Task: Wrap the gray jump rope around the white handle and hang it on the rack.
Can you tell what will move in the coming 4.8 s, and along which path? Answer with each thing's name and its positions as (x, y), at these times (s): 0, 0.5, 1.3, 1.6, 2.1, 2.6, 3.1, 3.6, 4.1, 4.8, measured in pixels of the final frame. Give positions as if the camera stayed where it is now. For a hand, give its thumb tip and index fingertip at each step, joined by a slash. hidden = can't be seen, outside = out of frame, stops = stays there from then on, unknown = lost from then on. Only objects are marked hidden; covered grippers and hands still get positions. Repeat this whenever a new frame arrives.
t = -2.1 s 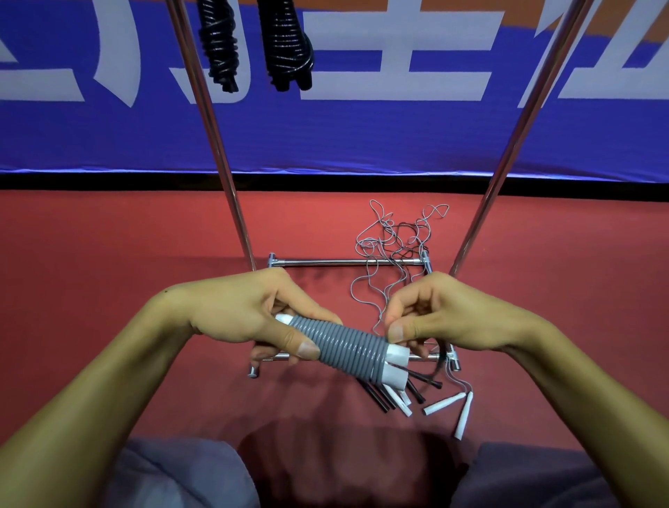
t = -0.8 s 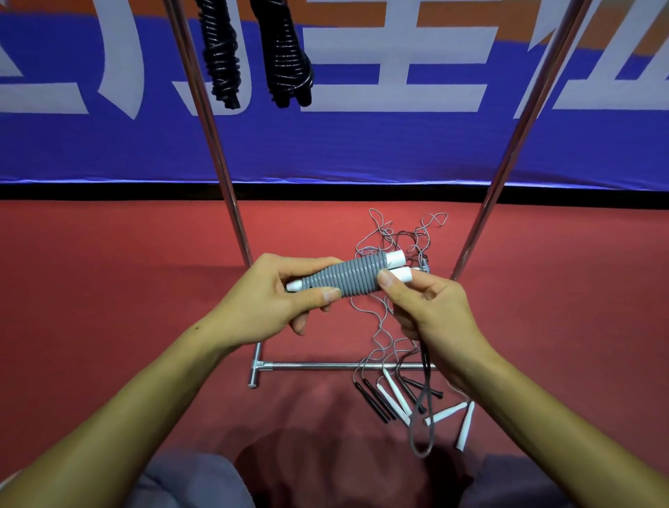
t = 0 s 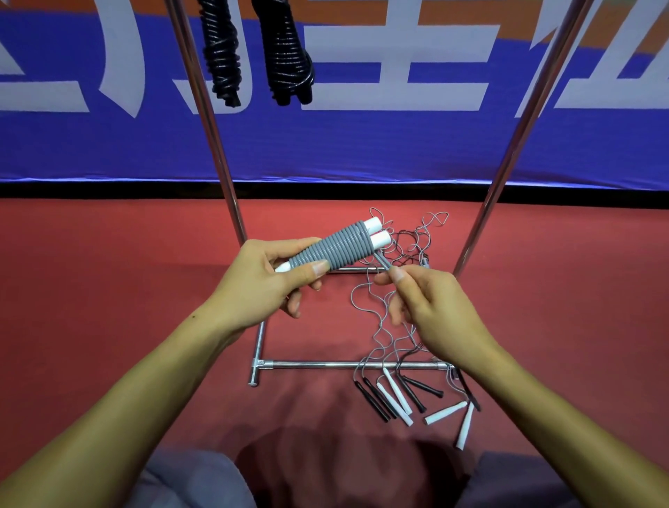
gray jump rope with white handles: (337, 248) (343, 269) (343, 310) (346, 329) (349, 347) (357, 338) (358, 317) (361, 265) (363, 264) (358, 258)
left hand: (324, 267)/(333, 245) (328, 282)/(337, 259) (324, 317)/(344, 303) (328, 336)/(351, 323) (322, 352)/(353, 332) (319, 343)/(354, 321) (320, 326)/(353, 310) (337, 283)/(356, 265) (344, 280)/(352, 255) (345, 265)/(350, 256)
right hand: (394, 271)/(382, 283) (396, 293)/(392, 306) (378, 325)/(388, 311) (384, 349)/(395, 332) (391, 348)/(397, 330) (405, 309)/(406, 310) (401, 298)/(399, 281) (390, 276)/(384, 265) (393, 264)/(383, 265) (390, 277)/(395, 267)

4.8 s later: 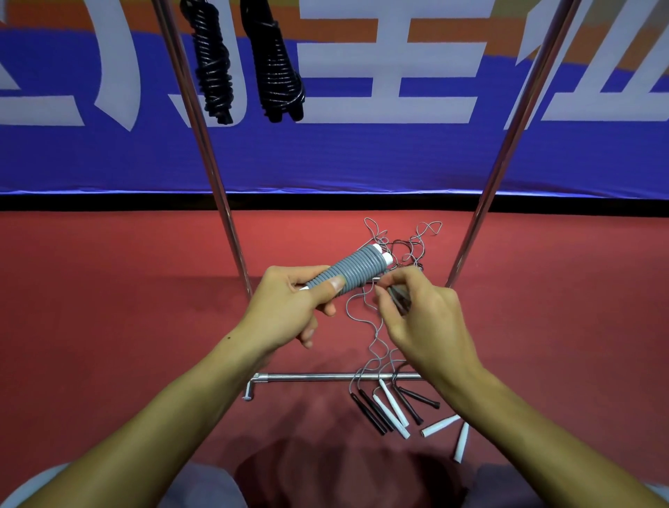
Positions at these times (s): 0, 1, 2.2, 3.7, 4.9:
gray jump rope with white handles: (350, 271) (351, 321) (360, 297) (350, 294) (353, 312)
left hand: (337, 278)/(342, 269) (352, 304)/(334, 311) (349, 279)/(346, 267) (331, 262)/(326, 260) (338, 269)/(339, 258)
right hand: (382, 291)/(386, 280) (331, 342)/(331, 329) (373, 288)/(366, 246) (354, 263)/(349, 252) (357, 275)/(356, 268)

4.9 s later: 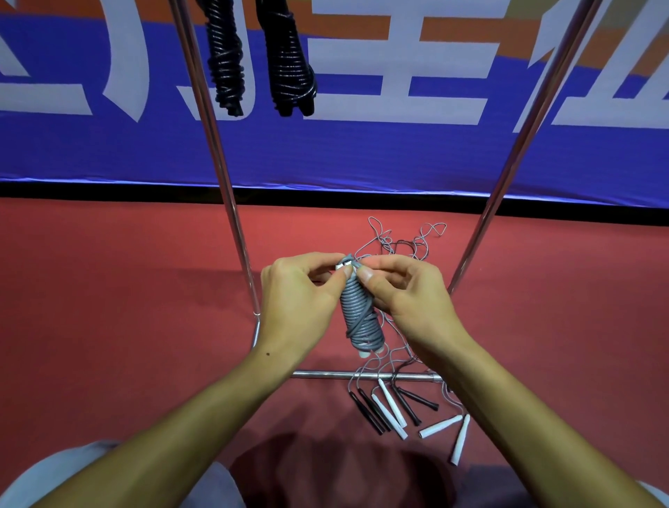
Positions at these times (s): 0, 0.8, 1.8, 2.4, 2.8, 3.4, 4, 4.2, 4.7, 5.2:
gray jump rope with white handles: (359, 310) (362, 302) (348, 321) (348, 328) (351, 331) (338, 330) (326, 323) (324, 322) (337, 308) (335, 257)
left hand: (345, 267)/(346, 255) (344, 260)/(342, 251) (341, 274)/(345, 267) (353, 268)/(350, 275) (360, 298)/(360, 272) (364, 287)/(348, 270) (364, 264)/(354, 266) (353, 261)/(345, 264) (351, 244)/(349, 241) (334, 195)/(335, 197)
right hand: (363, 273)/(362, 266) (362, 267)/(359, 264) (359, 279)/(358, 273) (359, 278)/(362, 260) (370, 270)/(368, 265) (370, 259)/(362, 260) (370, 247)/(364, 255) (381, 230)/(376, 236) (370, 232)/(366, 224) (353, 199)/(360, 185)

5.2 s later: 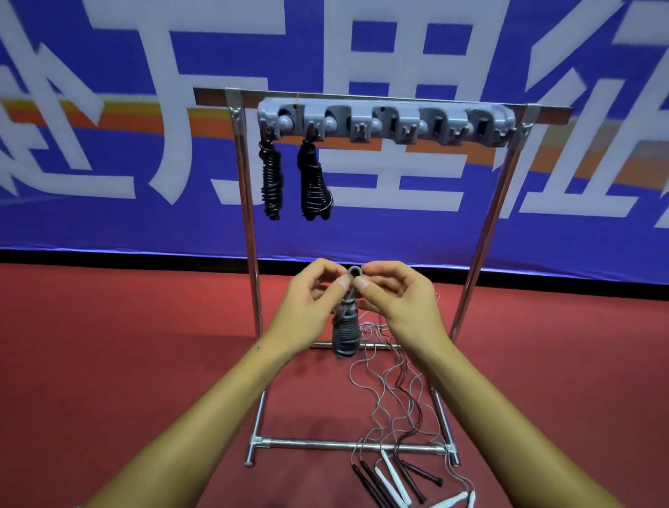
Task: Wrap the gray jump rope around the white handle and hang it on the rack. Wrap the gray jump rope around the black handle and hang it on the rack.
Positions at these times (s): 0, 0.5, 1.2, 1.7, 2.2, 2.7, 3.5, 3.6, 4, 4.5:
gray jump rope with white handles: (346, 323) (355, 230) (355, 198) stops
gray jump rope with black handles: (373, 485) (373, 485) (373, 485) (373, 485) (373, 485) (373, 485) (365, 463) (362, 446) (383, 346) (385, 340)
left hand: (347, 280)/(348, 281) (350, 169)/(351, 176) (349, 148)/(351, 147) (378, 268)/(377, 270) (368, 426)/(369, 427) (359, 474)/(361, 473) (350, 458)/(352, 463) (347, 424)/(346, 438) (364, 311)/(355, 347) (354, 336)/(353, 350)
right hand: (360, 283)/(364, 273) (371, 171)/(375, 169) (370, 147)/(372, 148) (412, 273)/(413, 273) (414, 421)/(412, 412) (381, 474)/(384, 471) (361, 474)/(362, 461) (362, 460)/(361, 442) (371, 345)/(375, 357) (376, 346)/(380, 350)

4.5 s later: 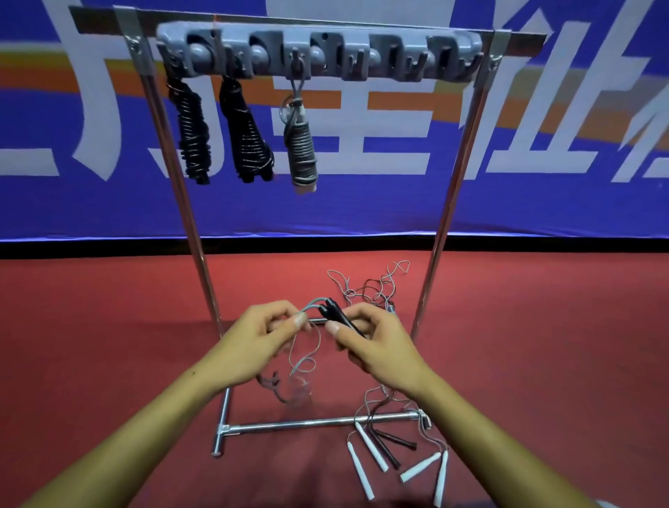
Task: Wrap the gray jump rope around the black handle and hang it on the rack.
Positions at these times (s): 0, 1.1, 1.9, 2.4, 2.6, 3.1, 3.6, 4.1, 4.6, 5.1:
gray jump rope with black handles: (341, 319) (390, 305) (336, 354) (418, 309) (405, 327) (344, 355) (404, 327) (339, 328) (394, 331) (374, 327)
left hand: (306, 317)/(306, 333) (285, 325)/(284, 337) (316, 341)/(303, 357) (286, 342)/(271, 362) (274, 304)/(259, 333) (324, 321)/(312, 330) (276, 302)/(274, 326) (321, 335)/(303, 347) (270, 307)/(260, 320) (303, 345)/(299, 350)
right hand: (332, 327)/(338, 330) (376, 297)/(379, 317) (318, 354)/(311, 348) (403, 285)/(396, 289) (381, 319)/(373, 307) (319, 347)/(318, 355) (376, 304)/(375, 312) (325, 335)/(326, 342) (354, 333)/(363, 315) (359, 307)/(365, 324)

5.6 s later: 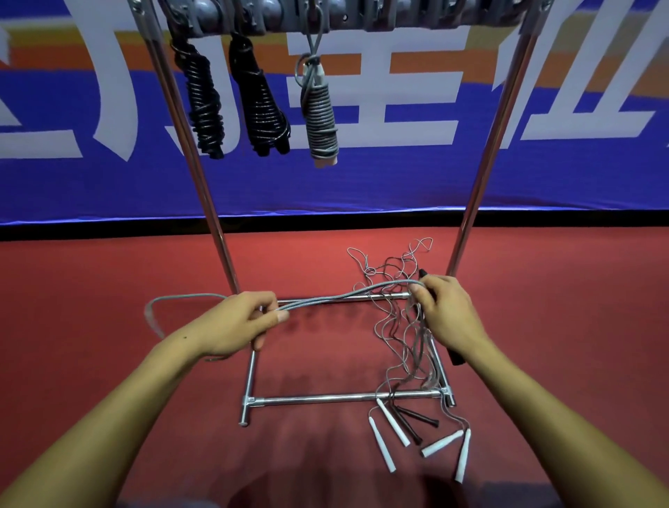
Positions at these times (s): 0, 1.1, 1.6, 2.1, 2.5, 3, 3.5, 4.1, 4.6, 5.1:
gray jump rope with black handles: (432, 309) (415, 318) (405, 315) (365, 345) (367, 332) (342, 276) (351, 264) (365, 326) (400, 354) (383, 293)
left hand: (289, 316)/(268, 327) (271, 307)/(257, 318) (320, 335)/(311, 330) (357, 336)/(348, 347) (344, 320)/(351, 318) (304, 272)/(309, 267) (324, 262)/(325, 262) (334, 316)/(342, 310) (350, 334)/(360, 322) (341, 296)/(349, 290)
right hand: (412, 286)/(416, 304) (386, 310)/(379, 296) (377, 310)/(391, 301) (336, 366)/(371, 363) (348, 343)/(359, 339) (364, 311)/(377, 281) (317, 336)/(323, 316) (372, 317)/(369, 315) (382, 321)/(377, 319) (356, 294)/(351, 305)

